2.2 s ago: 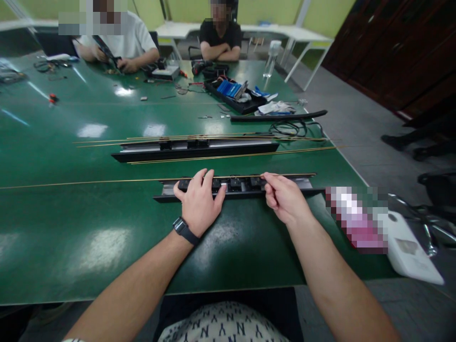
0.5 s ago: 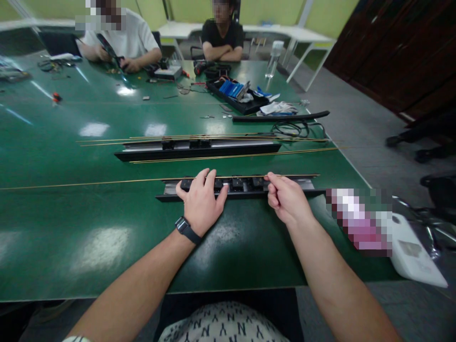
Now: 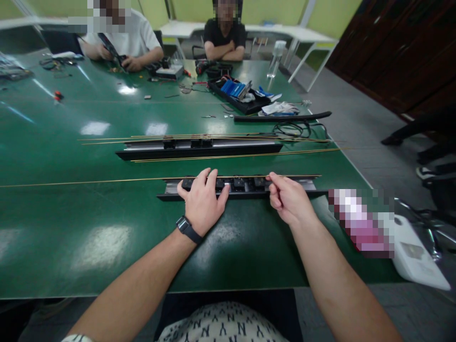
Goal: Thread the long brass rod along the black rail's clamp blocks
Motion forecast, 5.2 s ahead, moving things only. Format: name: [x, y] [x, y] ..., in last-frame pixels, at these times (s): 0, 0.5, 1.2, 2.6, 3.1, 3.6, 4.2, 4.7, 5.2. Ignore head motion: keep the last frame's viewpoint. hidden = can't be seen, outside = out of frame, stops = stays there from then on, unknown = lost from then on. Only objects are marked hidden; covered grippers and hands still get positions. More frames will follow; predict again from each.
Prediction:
long thin brass rod: [139, 180] [141, 178] [143, 178] [146, 178] [146, 179] [150, 178] stops

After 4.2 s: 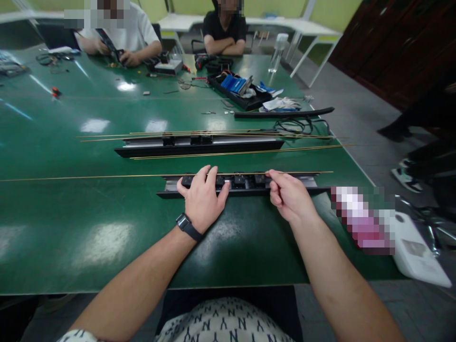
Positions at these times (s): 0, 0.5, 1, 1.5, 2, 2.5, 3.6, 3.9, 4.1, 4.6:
long thin brass rod: [150, 176] [150, 176] [150, 177] [154, 175] [155, 176] [155, 176] [159, 175] stops

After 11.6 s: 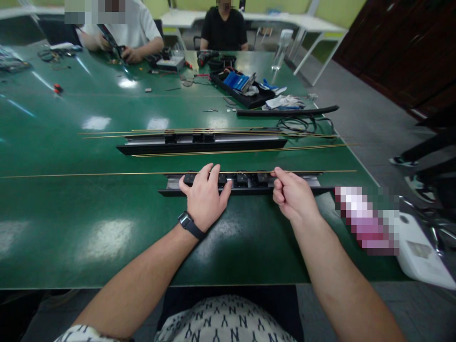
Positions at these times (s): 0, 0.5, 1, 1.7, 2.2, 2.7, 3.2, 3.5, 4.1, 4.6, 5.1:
long thin brass rod: [173, 173] [175, 173] [175, 172] [176, 174] [177, 173] [184, 173] stops

